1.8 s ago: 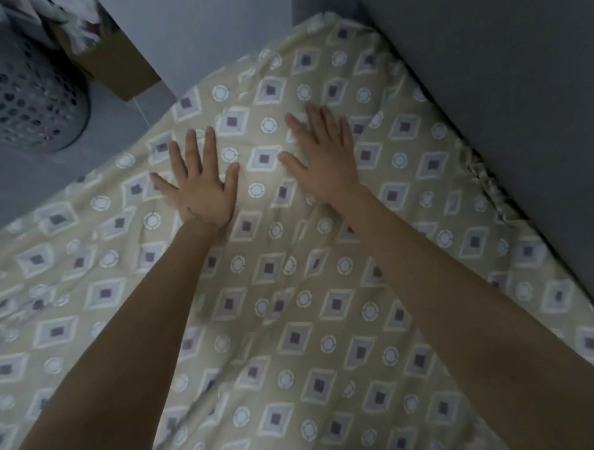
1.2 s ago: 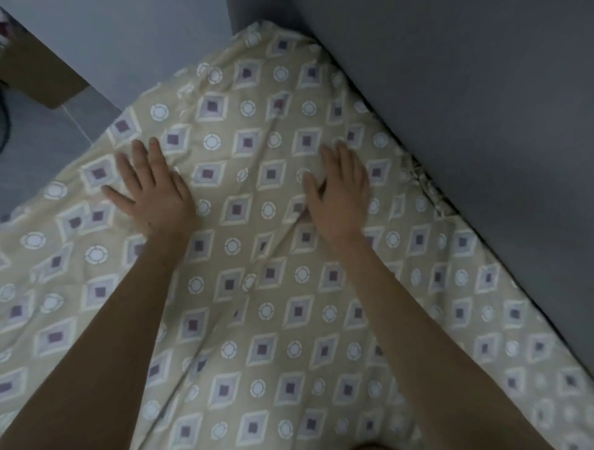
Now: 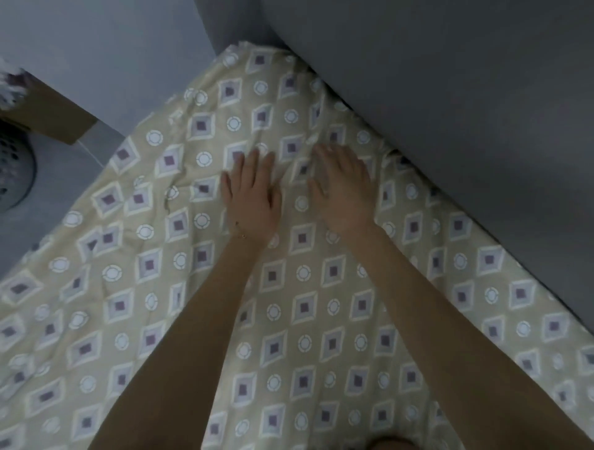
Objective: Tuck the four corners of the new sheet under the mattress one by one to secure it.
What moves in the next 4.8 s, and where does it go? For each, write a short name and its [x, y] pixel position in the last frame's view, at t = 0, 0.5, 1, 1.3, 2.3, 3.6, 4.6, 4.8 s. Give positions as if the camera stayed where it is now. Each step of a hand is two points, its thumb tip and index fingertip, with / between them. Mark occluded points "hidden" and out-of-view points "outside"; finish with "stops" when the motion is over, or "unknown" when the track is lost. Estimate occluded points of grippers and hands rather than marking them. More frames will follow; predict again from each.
beige diamond-patterned bed sheet: [297, 297] [239, 261] [225, 247] [219, 239] [285, 203] [223, 295] [68, 422] [66, 429]
left hand: [274, 183]/[269, 156] [196, 163]/[191, 138] [199, 166]/[195, 139] [185, 110]/[186, 118] [174, 102]/[180, 122] [206, 88]/[222, 72] outside/[12, 317] outside
right hand: [313, 176]/[321, 145] [260, 146]/[276, 127] [235, 128]/[261, 107] [240, 128]/[262, 109] [248, 129]/[264, 113] [158, 223]/[173, 243] outside outside

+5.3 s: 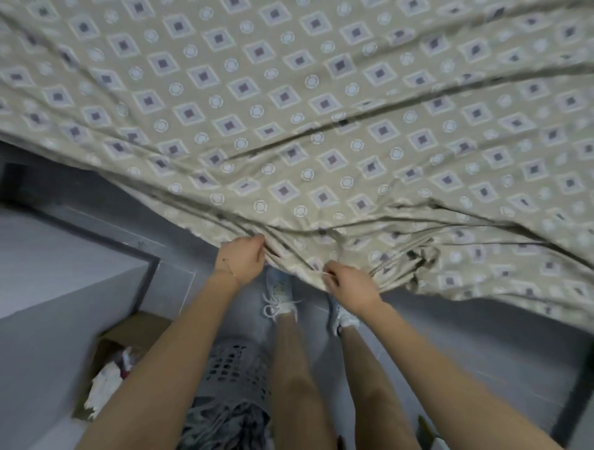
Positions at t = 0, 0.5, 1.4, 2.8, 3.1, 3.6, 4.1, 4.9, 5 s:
beige diamond-patterned bed sheet: [306, 121] [335, 124] [408, 138] [570, 207] outside outside outside outside outside
left hand: [261, 246]/[256, 248] [306, 205]/[303, 202] [385, 254]/[375, 250] [525, 307]/[531, 306] [582, 325]/[561, 315] outside outside outside outside
right hand: [325, 275]/[329, 276] [376, 209]/[385, 215] [481, 262]/[499, 278] [563, 345]/[557, 348] outside outside outside outside outside

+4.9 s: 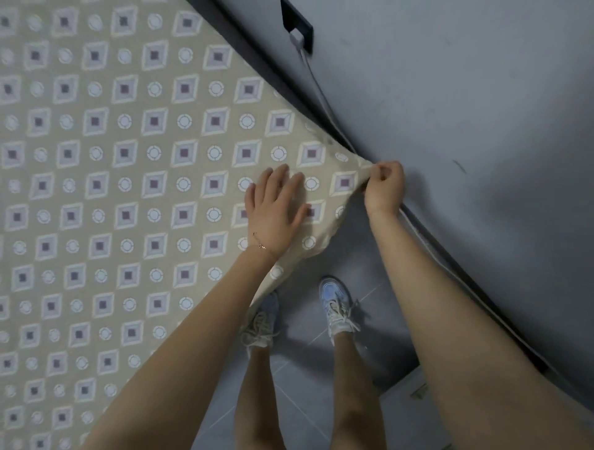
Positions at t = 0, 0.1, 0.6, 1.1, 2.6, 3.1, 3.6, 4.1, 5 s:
beige diamond-patterned bed sheet: [130, 186] [124, 188] [72, 188] [72, 188] [72, 188] [72, 188] outside outside outside
left hand: [306, 204]/[297, 175] [308, 207]/[299, 171] [150, 248]/[152, 223] unknown
right hand: [374, 169]/[375, 172] [359, 168]/[364, 173] [251, 206]/[256, 173] unknown

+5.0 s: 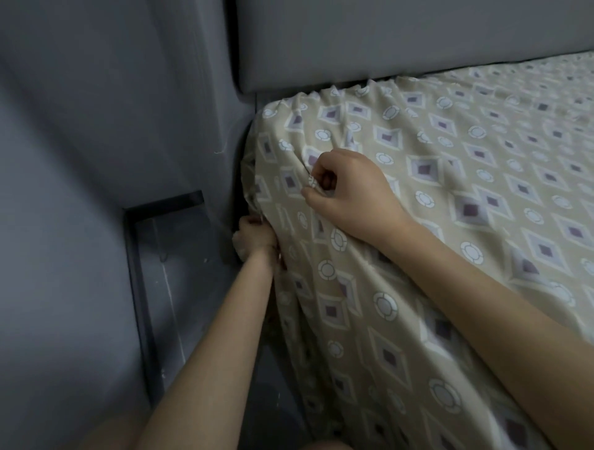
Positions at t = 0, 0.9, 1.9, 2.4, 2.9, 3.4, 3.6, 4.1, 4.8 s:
beige diamond-patterned bed sheet: [445, 213] [458, 214] [442, 202] [445, 205] [461, 200] [464, 212] [468, 212] [452, 196] [493, 207]
left hand: [265, 217]/[262, 219] [286, 224]/[276, 229] [261, 237]/[244, 243] [271, 229]/[281, 225] [278, 217]/[302, 216] [276, 246]/[267, 248] [277, 233]/[273, 245] [278, 211]/[300, 213] [298, 285]/[314, 288]
right hand: [309, 187]/[320, 185] [301, 167]/[331, 175] [302, 170]/[331, 173] [301, 170]/[336, 170] [302, 164]/[339, 160] [301, 172]/[336, 169] [302, 172]/[338, 170] [303, 166]/[335, 165] [311, 203]/[354, 190]

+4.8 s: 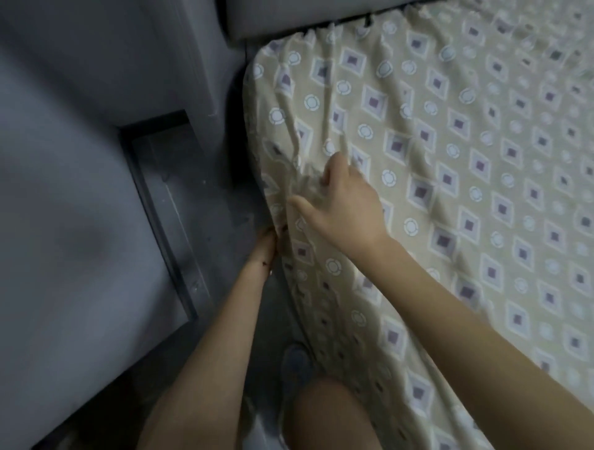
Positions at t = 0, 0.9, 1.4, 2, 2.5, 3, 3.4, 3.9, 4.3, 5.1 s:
beige diamond-patterned bed sheet: [436, 195] [436, 251] [426, 262] [398, 282] [397, 286] [395, 282] [398, 278] [396, 278] [393, 278] [399, 275]
left hand: [283, 227]/[295, 231] [314, 270]/[304, 255] [319, 259]/[301, 253] [308, 259]/[312, 252] [316, 253]/[335, 253] [305, 254]/[309, 253] [298, 251]/[305, 246] [297, 249]/[304, 253] [311, 242]/[329, 242] [286, 219]/[292, 202]
right hand: [291, 191]/[326, 180] [337, 252]/[345, 252] [333, 244]/[348, 263] [334, 251]/[356, 259] [333, 253]/[356, 266] [334, 252]/[354, 260] [332, 253]/[357, 255] [333, 252]/[354, 260] stops

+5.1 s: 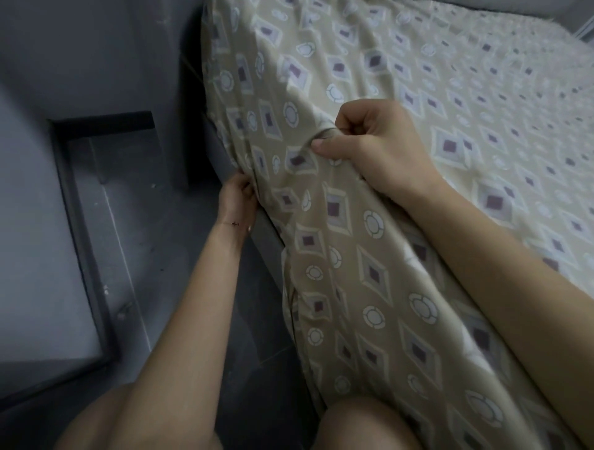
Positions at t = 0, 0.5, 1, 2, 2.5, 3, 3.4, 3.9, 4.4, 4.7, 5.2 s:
beige diamond-patterned bed sheet: [399, 213] [397, 226] [461, 216] [571, 326] [578, 339] outside [588, 326] [582, 324] [580, 334] [577, 336] [569, 342]
left hand: [250, 182]/[258, 167] [277, 256]/[280, 266] [304, 270]/[294, 282] [334, 334]/[323, 315] [321, 342]/[339, 329] [335, 327]/[357, 337] [333, 318]/[314, 309] [333, 338]/[340, 324] [323, 346]/[344, 335] [330, 339]/[346, 332] [348, 323]/[359, 335]
right hand: [313, 143]/[346, 151] [313, 148]/[353, 150] [380, 271]/[430, 263] [435, 308]/[499, 348] [446, 305]/[517, 351] [457, 308]/[555, 356] [450, 306]/[549, 354] [451, 306]/[531, 350] [453, 308]/[513, 346] [453, 310]/[521, 350] [451, 313]/[508, 345]

